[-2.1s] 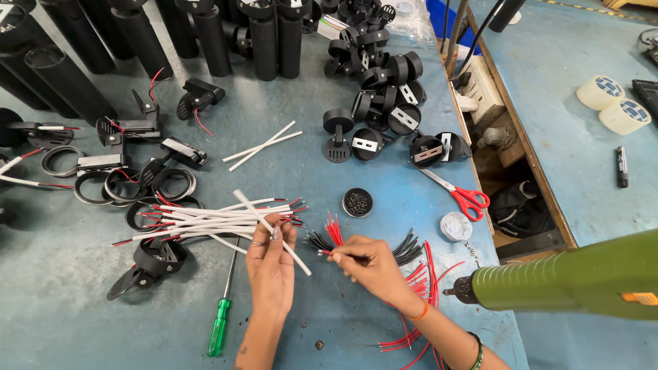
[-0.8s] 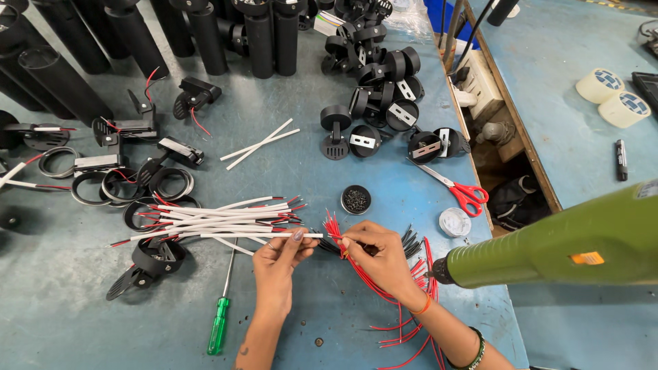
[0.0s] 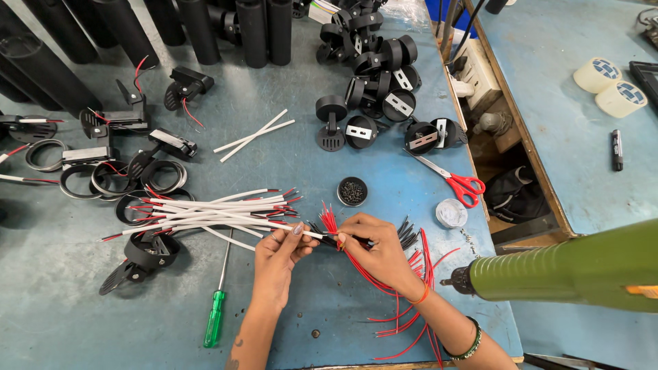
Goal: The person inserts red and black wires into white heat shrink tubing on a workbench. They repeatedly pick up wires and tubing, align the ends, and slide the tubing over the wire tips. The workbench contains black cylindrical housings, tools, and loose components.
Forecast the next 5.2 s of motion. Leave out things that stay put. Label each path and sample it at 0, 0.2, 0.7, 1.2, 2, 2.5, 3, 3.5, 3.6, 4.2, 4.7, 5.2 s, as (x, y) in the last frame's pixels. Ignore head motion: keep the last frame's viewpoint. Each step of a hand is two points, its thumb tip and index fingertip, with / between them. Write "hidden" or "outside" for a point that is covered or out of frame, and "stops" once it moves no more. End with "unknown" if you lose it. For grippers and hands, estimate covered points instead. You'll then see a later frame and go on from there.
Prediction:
white heat shrink tube: (269, 224) (265, 225) (264, 225) (271, 225) (270, 224) (271, 235) (273, 234) (251, 233) stops
left hand: (296, 229)/(307, 228) (295, 228)/(304, 226) (295, 229)/(304, 227) (299, 231)/(309, 230) (298, 230)/(308, 229) (309, 235)/(316, 230) (313, 236)/(318, 231) (296, 229)/(303, 223) stops
right hand: (340, 237)/(337, 232) (341, 237)/(338, 231) (340, 240)/(338, 234) (340, 241)/(337, 239) (339, 243)/(338, 235) (340, 241)/(335, 234) (339, 244)/(334, 208) (339, 246)/(333, 229) (341, 241)/(327, 230) (339, 242)/(331, 228) (334, 243)/(332, 216) (338, 239)/(338, 223)

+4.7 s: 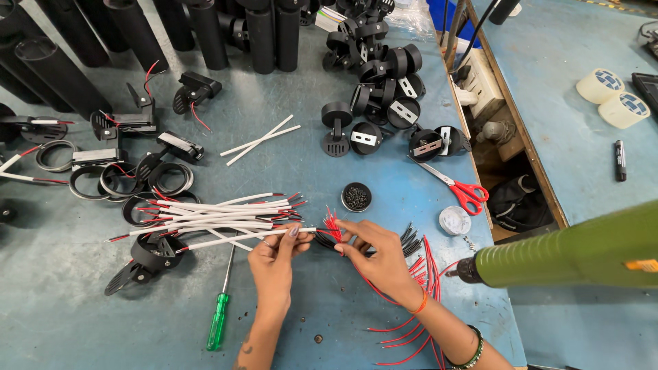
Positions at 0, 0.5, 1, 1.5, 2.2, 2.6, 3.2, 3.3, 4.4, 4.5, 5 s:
white heat shrink tube: (252, 235) (256, 235) (256, 232) (257, 232) (263, 232) (258, 233) (271, 228) (260, 219) hidden hidden hidden
white heat shrink tube: (260, 141) (260, 141) (260, 141) (260, 141) (260, 141) (260, 141) (260, 141) (260, 141) (260, 141) (263, 141) (280, 118)
left hand: (292, 230)/(299, 224) (297, 230)/(305, 226) (292, 230)/(302, 227) (294, 231)/(303, 227) (299, 232)/(307, 229) (298, 231)/(305, 227) (303, 232)/(308, 232) (291, 224)/(296, 232) (275, 170)/(273, 162) (255, 154)/(255, 143) (261, 150)/(254, 147)
right hand: (337, 248)/(336, 221) (340, 243)/(341, 228) (348, 244)/(336, 234) (348, 242)/(339, 234) (349, 240)/(343, 228) (349, 239)/(344, 230) (347, 240)/(342, 235) (346, 240)/(342, 234) (337, 253)/(338, 235) (335, 254)/(338, 236) (341, 250)/(345, 244)

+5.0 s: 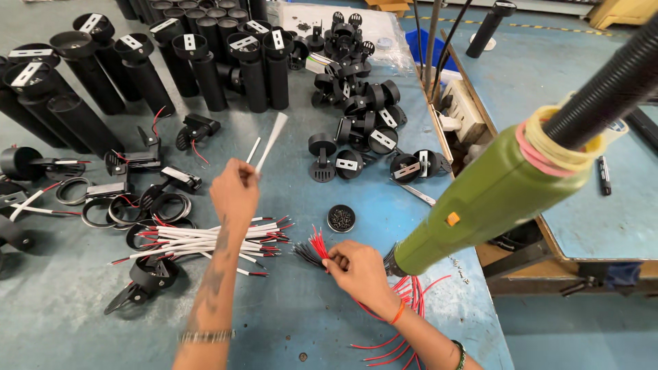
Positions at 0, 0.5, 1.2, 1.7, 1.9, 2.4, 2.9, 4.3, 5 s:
white heat shrink tube: (269, 147) (287, 230) (296, 224) (293, 241) (294, 240) (276, 229) (176, 222) (281, 232) (285, 236)
left hand: (254, 176)/(248, 173) (295, 259)/(296, 252) (306, 252)/(305, 253) (311, 259)/(309, 252) (309, 260)/(309, 253) (287, 255)/(287, 248) (198, 234)/(200, 233) (301, 256)/(301, 241) (304, 256)/(305, 244)
right hand: (326, 263)/(330, 258) (329, 259)/(330, 255) (323, 259)/(326, 255) (321, 262)/(319, 255) (318, 268)/(318, 259) (314, 270)/(309, 261) (316, 269)/(312, 259) (322, 263)/(316, 263) (323, 262)/(318, 255)

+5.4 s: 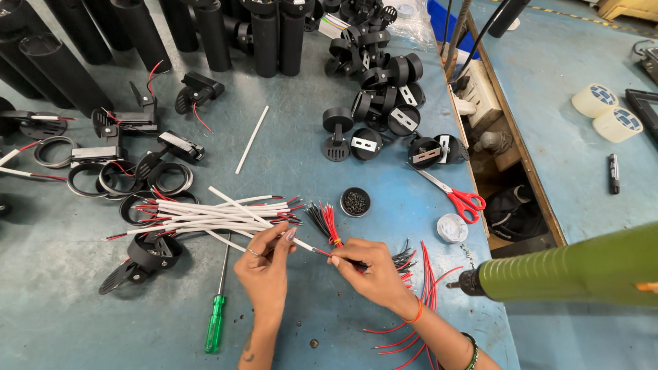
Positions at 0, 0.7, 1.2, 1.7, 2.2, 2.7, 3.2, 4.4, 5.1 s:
white heat shrink tube: (261, 219) (259, 221) (264, 220) (274, 217) (277, 216) (265, 224) (258, 224) (258, 226) (276, 234)
left hand: (289, 234)/(284, 223) (289, 234)/(284, 223) (292, 234)/(288, 224) (293, 234)/(293, 224) (295, 235)/(296, 225) (298, 239)/(295, 230) (287, 235)/(284, 226) (286, 235)/(284, 227) (302, 245)/(284, 230)

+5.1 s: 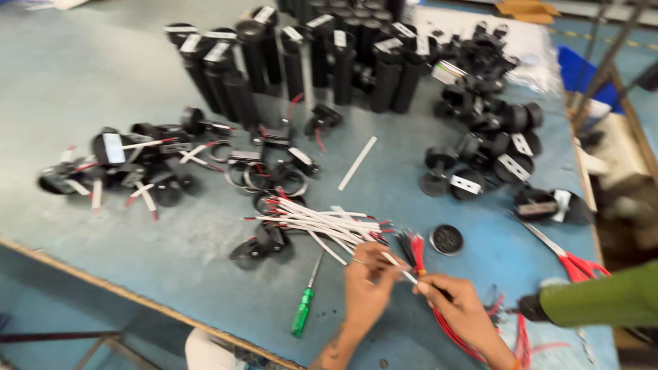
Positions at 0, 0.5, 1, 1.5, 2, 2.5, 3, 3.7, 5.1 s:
white heat shrink tube: (378, 250) (380, 253) (369, 249) (359, 251) (382, 245) (366, 248) (359, 246) (388, 241) (349, 207)
bundle of red and black wires: (438, 306) (439, 296) (435, 283) (435, 292) (453, 295) (433, 293) (441, 297) (454, 292) (446, 290)
left hand: (400, 266)/(386, 248) (409, 266)/(359, 221) (404, 262)/(367, 224) (395, 258)/(366, 230) (411, 266)/(386, 237) (403, 257)/(384, 236) (391, 252)/(379, 234) (410, 259)/(393, 237) (387, 235)/(378, 234)
right hand: (422, 287)/(415, 289) (429, 283)/(433, 250) (426, 283)/(428, 252) (420, 279)/(419, 268) (431, 284)/(430, 274) (425, 278)/(421, 266) (426, 283)/(422, 273) (430, 278)/(428, 273) (427, 275)/(434, 271)

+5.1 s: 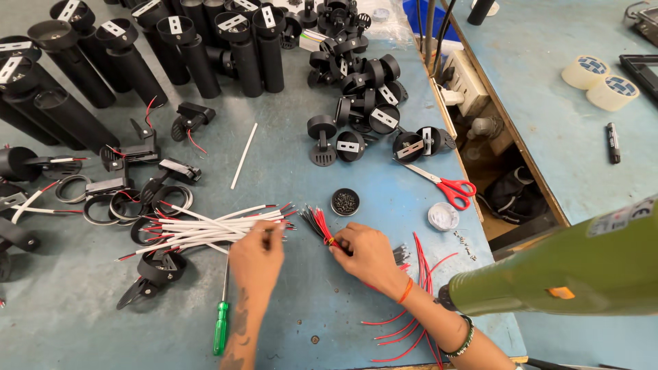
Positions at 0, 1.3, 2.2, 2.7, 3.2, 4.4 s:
left hand: (282, 226)/(274, 228) (318, 234)/(321, 230) (322, 232)/(320, 232) (322, 239)/(319, 240) (305, 233)/(307, 236) (316, 221)/(316, 222)
right hand: (331, 250)/(337, 244) (336, 243)/(339, 235) (333, 246)/(333, 237) (332, 247)/(328, 232) (324, 254)/(323, 242) (334, 242)/(322, 242)

